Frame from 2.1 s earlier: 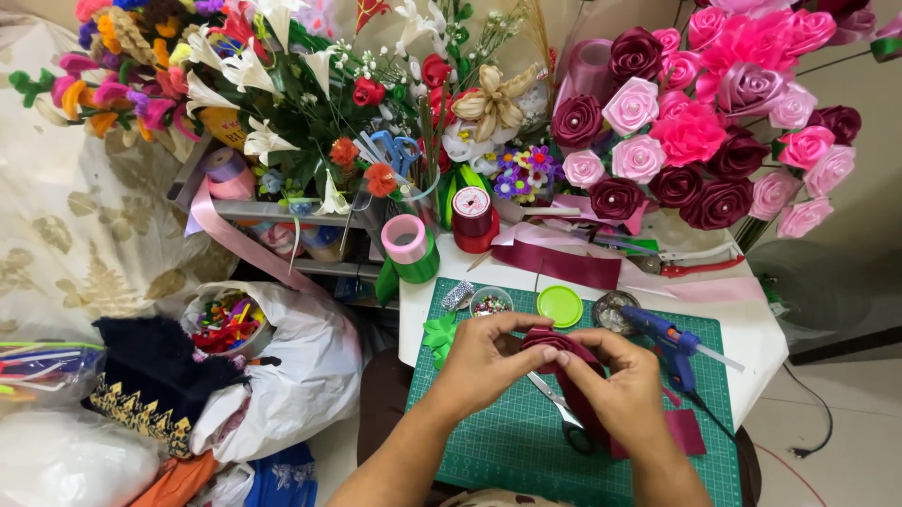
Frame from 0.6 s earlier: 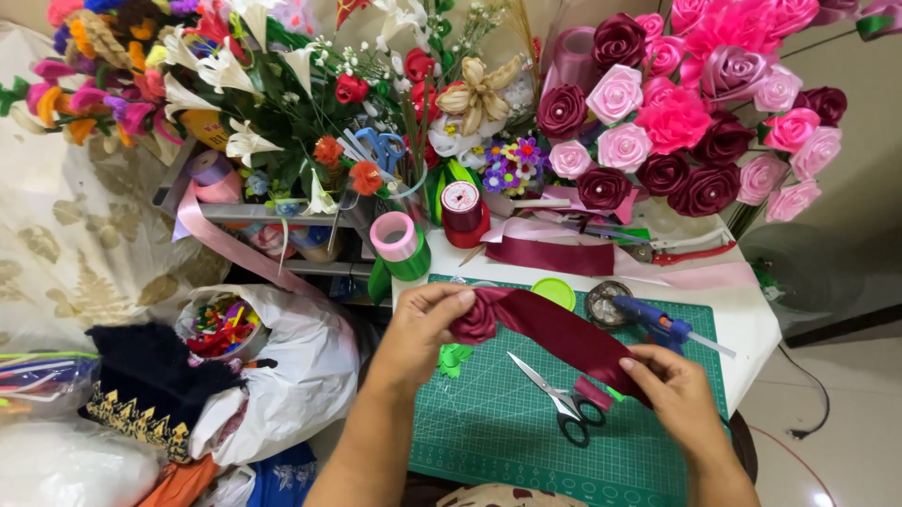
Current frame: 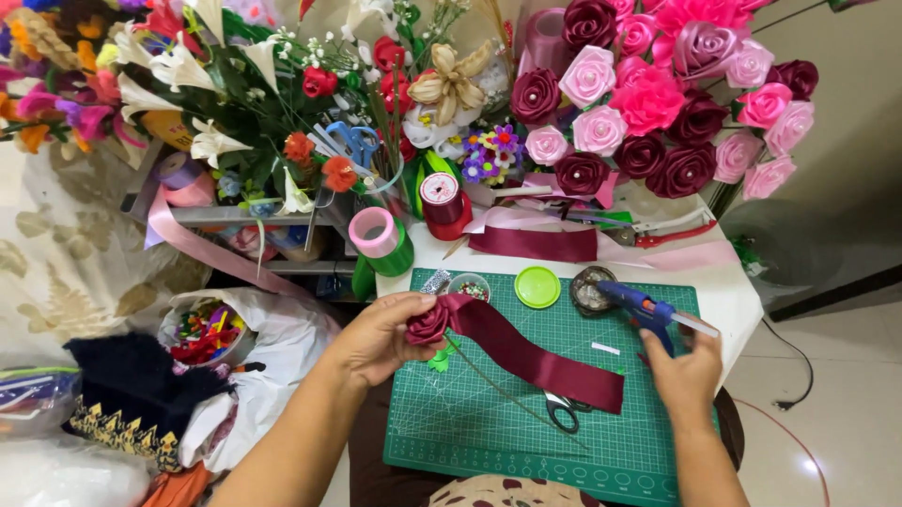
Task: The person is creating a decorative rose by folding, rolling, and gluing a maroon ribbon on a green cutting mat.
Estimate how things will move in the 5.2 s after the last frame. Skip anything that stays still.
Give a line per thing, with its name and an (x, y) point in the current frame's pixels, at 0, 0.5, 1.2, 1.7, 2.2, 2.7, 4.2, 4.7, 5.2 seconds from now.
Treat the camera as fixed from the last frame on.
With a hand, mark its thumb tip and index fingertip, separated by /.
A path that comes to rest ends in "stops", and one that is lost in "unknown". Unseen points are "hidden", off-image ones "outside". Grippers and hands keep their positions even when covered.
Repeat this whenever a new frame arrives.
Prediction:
maroon ribbon rose on wire stem: (434, 323) (469, 319) (485, 322) (486, 323) (484, 317) (486, 314) (546, 327) (532, 317) (521, 328)
blue hot glue gun: (645, 310) (635, 339) (598, 361) (597, 357) (611, 358) (640, 297) hidden (646, 306) (646, 306)
left hand: (432, 301)/(437, 311) (473, 301)/(476, 310) (491, 303)/(490, 312) (493, 302)/(494, 313) (488, 297)/(487, 307) (488, 295)/(491, 304) (549, 303)/(557, 303) (535, 312)/(537, 295) (528, 322)/(530, 312)
right hand: (649, 332)/(680, 316) (623, 361)/(618, 348) (590, 384)/(589, 363) (590, 381)/(587, 364) (607, 386)/(611, 359) (637, 313)/(640, 311) (564, 358)/(563, 342) (532, 322)/(529, 313) (522, 331)/(511, 321)

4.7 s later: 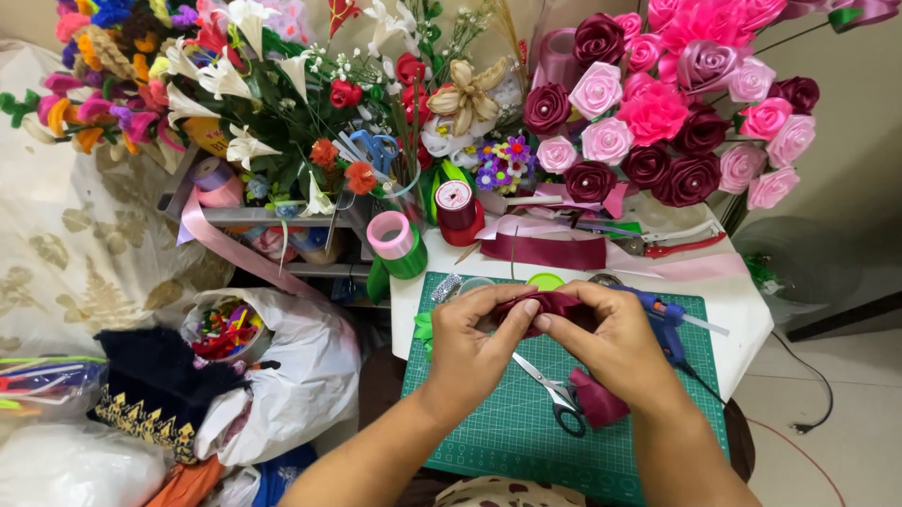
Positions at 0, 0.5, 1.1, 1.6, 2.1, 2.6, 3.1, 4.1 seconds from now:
maroon ribbon rose on wire stem: (536, 310) (525, 323) (512, 312) (512, 311) (524, 318) (526, 336) (525, 333) (442, 324)
left hand: (538, 304)/(540, 289) (532, 318)/(534, 308) (503, 301)/(507, 295) (501, 300)/(498, 295) (512, 307)/(505, 300) (519, 329)/(522, 312) (518, 322)/(517, 303) (438, 304)/(451, 308)
right hand: (535, 316)/(533, 308) (527, 326)/(516, 316) (530, 308)/(528, 283) (527, 321)/(518, 299) (524, 322)/(522, 310) (523, 332)/(516, 320) (525, 325)/(518, 315) (634, 369)/(649, 366)

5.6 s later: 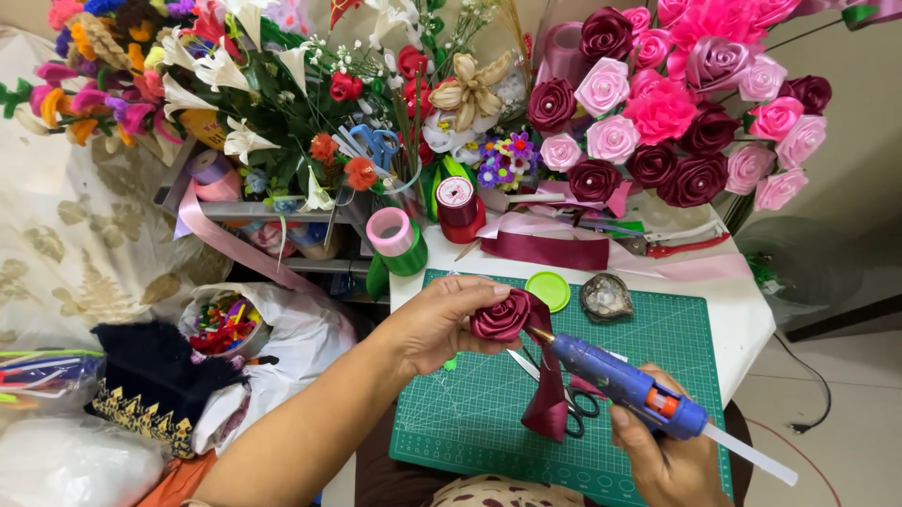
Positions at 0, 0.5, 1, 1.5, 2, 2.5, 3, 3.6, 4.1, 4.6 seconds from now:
maroon ribbon rose on wire stem: (506, 315) (510, 317) (498, 313) (498, 312) (510, 325) (549, 338) (558, 325) (562, 332) (552, 341) (547, 327)
blue hot glue gun: (634, 389) (637, 389) (692, 350) (650, 305) stops
left hand: (508, 290)/(516, 306) (512, 291)/(520, 306) (500, 289)/(511, 300) (501, 289)/(513, 297) (515, 301)/(527, 309) (557, 308)/(563, 314) (560, 300)/(569, 297) (550, 323)/(546, 274) (551, 332)/(554, 328) (536, 315)/(539, 307)
right hand: (618, 408)/(629, 371) (624, 410)/(643, 368) (675, 363)/(658, 361) (643, 328)/(647, 319) (761, 345)/(823, 323) (565, 372)/(569, 340) (565, 360)/(561, 337) (559, 337)/(556, 334) (556, 345)/(556, 348) (574, 320)/(565, 298)

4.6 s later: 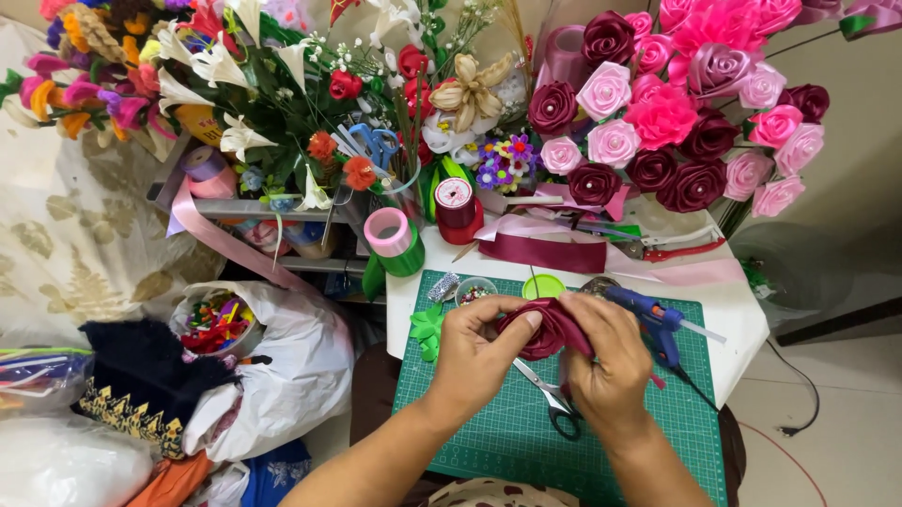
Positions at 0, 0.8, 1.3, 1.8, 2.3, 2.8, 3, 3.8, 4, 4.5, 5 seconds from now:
maroon ribbon rose on wire stem: (547, 328) (552, 326) (551, 340) (535, 354) (487, 332) (424, 310) (450, 323) (511, 321) stops
blue hot glue gun: (651, 313) (651, 313) (651, 313) (651, 313) (651, 313) (651, 313) (651, 314) (645, 391) (645, 390) (649, 391) (651, 397)
left hand: (536, 316)/(539, 307) (544, 320)/(530, 315) (554, 337)/(556, 306) (528, 353)/(528, 322) (476, 317)/(481, 310) (419, 287)/(429, 291) (458, 297)/(462, 303) (517, 297)/(518, 309) (521, 299)/(526, 310) stops
right hand: (574, 321)/(565, 299) (552, 335)/(555, 320) (552, 343)/(553, 331) (529, 353)/(526, 344) (583, 347)/(576, 337) (673, 358)/(697, 353) (631, 341)/(658, 326) (623, 407)/(631, 377) (621, 407)/(624, 380) (627, 409)/(638, 373) (638, 421)/(646, 384)

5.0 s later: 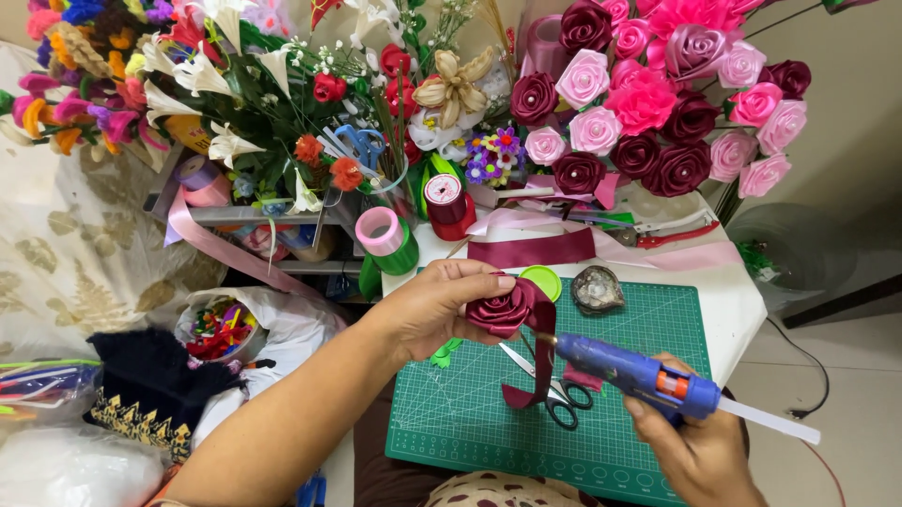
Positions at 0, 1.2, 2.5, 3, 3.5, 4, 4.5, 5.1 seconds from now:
maroon ribbon rose on wire stem: (506, 307) (503, 318) (574, 427) (562, 437) (549, 425) (535, 424) (525, 411) (536, 418)
blue hot glue gun: (644, 379) (648, 308) stops
left hand: (509, 284)/(518, 293) (508, 290)/(510, 297) (568, 419)/(571, 403) (562, 434)/(563, 420) (544, 421)/(545, 416) (529, 415)/(530, 405) (515, 403)/(506, 394) (532, 415)/(528, 363)
right hand: (636, 405)/(643, 368) (784, 343)/(827, 316) (570, 423)/(569, 412) (570, 433)/(561, 432) (553, 427)/(557, 402) (555, 404)/(551, 386) (549, 415)/(534, 385) (541, 417)/(534, 399)

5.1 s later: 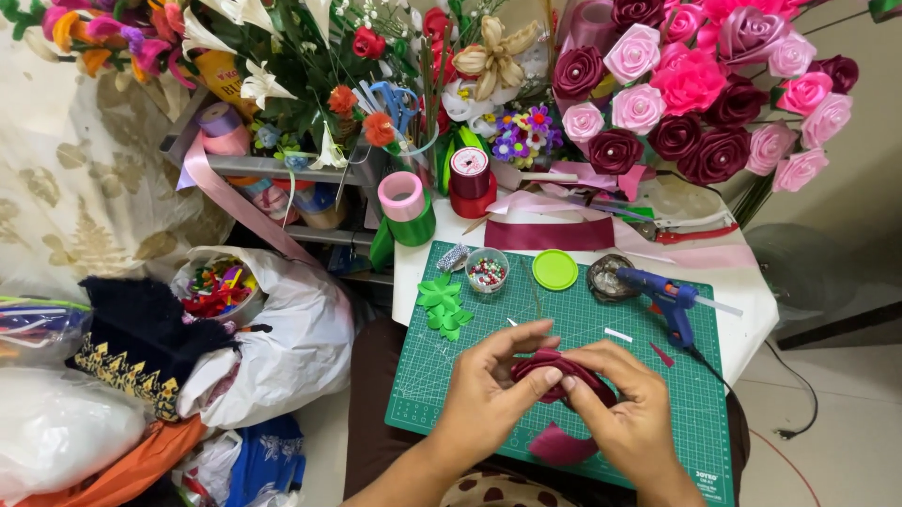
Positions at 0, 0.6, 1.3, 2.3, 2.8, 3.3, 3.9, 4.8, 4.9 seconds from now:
maroon ribbon rose on wire stem: (558, 377) (563, 381) (496, 312) (525, 305) (528, 305) (530, 306) (510, 302) (541, 339) (549, 350)
blue hot glue gun: (664, 293) (664, 293) (664, 293) (679, 382) (650, 376) (649, 377) (688, 308) (662, 291) (662, 291)
left hand: (556, 371)/(553, 323) (567, 377)/(562, 340) (503, 283)/(505, 287) (535, 282)/(528, 294) (539, 284)/(530, 297) (541, 284)/(530, 298) (519, 279)/(513, 293) (550, 311)/(545, 319) (562, 322)/(559, 328)
right hand: (562, 377)/(556, 360) (567, 374)/(562, 365) (655, 392)/(654, 369) (661, 406)/(654, 360) (633, 395)/(619, 402) (632, 400)/(623, 383) (675, 322)/(674, 334) (709, 332)/(743, 292) (653, 380)/(656, 303)

